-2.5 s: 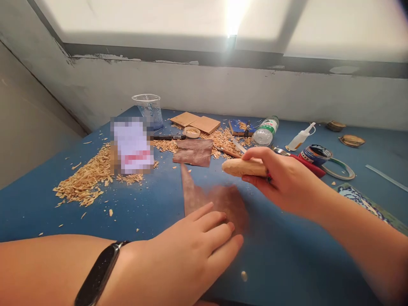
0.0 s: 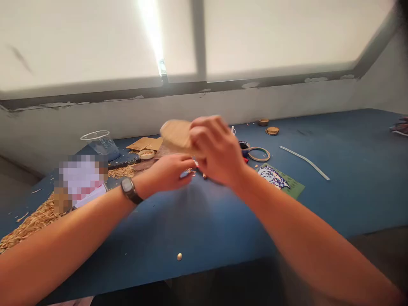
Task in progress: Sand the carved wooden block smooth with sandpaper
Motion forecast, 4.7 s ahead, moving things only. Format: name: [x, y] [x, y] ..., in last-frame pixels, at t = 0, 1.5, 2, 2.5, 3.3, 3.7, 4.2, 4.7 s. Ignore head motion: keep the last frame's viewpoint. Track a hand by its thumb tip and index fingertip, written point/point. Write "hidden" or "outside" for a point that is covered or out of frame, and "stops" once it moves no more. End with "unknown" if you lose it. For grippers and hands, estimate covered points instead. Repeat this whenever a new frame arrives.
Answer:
carved wooden block: [180, 136] [302, 88] [353, 73] [339, 76] [331, 84] [310, 91] [270, 111] [234, 129]
green-backed sandpaper sheet: [287, 184] [287, 184] [283, 182] [283, 179] [291, 169] [208, 212] [171, 212] [157, 173]
right hand: [199, 145]/[184, 147] [290, 89]/[309, 89] [339, 86]/[370, 75] [327, 95]/[363, 81] [320, 96]/[353, 86] [295, 100]/[325, 92] unknown

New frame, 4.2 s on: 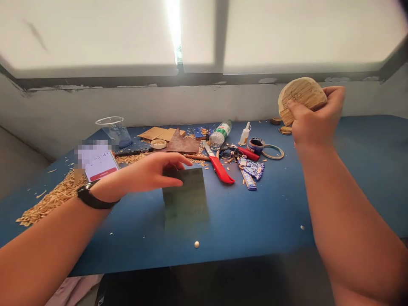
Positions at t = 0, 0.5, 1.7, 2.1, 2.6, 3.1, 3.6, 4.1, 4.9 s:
carved wooden block: [296, 105] [256, 122] [216, 165] [194, 202] [185, 198] [184, 194] [187, 193] [185, 211] [185, 209]
green-backed sandpaper sheet: [186, 200] [176, 160] [184, 214] [179, 214] stops
left hand: [183, 182]/[189, 167] [166, 162]/[167, 157] [170, 214]/[190, 193] [170, 209]/[191, 190] [169, 222]/[186, 197] [172, 230]/[187, 197] [171, 231]/[189, 197] [171, 231]/[188, 199] [176, 228]/[188, 195]

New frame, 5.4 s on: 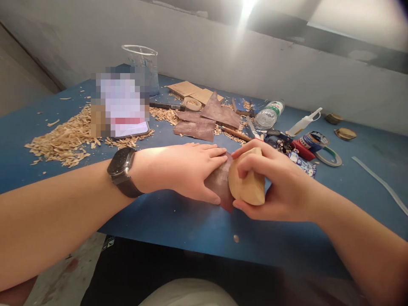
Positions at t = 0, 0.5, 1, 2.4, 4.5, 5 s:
carved wooden block: [247, 179] [247, 176] [250, 161] [226, 134] hidden hidden
green-backed sandpaper sheet: [221, 182] [220, 180] [224, 180] [243, 159] [232, 143] [223, 140]
left hand: [225, 203]/[229, 162] [223, 200]/[229, 159] [225, 200]/[227, 162] [235, 145]/[228, 146] [245, 166]/[257, 135] unknown
right hand: [239, 191]/[245, 173] [236, 196]/[241, 174] [239, 176]/[248, 159] [252, 144]/[255, 145] [225, 168]/[216, 123] [225, 144]/[216, 123]

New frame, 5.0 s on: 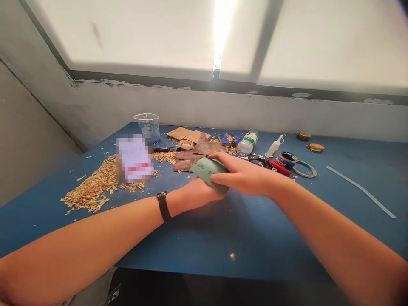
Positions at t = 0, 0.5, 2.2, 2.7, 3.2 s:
green-backed sandpaper sheet: [210, 173] [218, 172] [226, 163] [229, 166] [210, 176]
right hand: [211, 177]/[205, 161] [213, 160]/[215, 143] [222, 181]/[217, 138] [233, 153]/[214, 138] [196, 195]/[205, 140]

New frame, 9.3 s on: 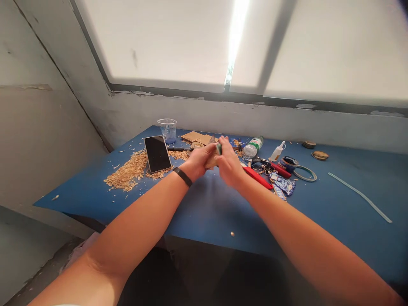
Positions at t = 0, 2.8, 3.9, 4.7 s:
green-backed sandpaper sheet: [219, 150] [232, 161] [225, 161] [226, 147]
right hand: [213, 155]/[215, 137] [235, 128]/[228, 143] [240, 133]/[217, 143] [238, 129]/[225, 144]

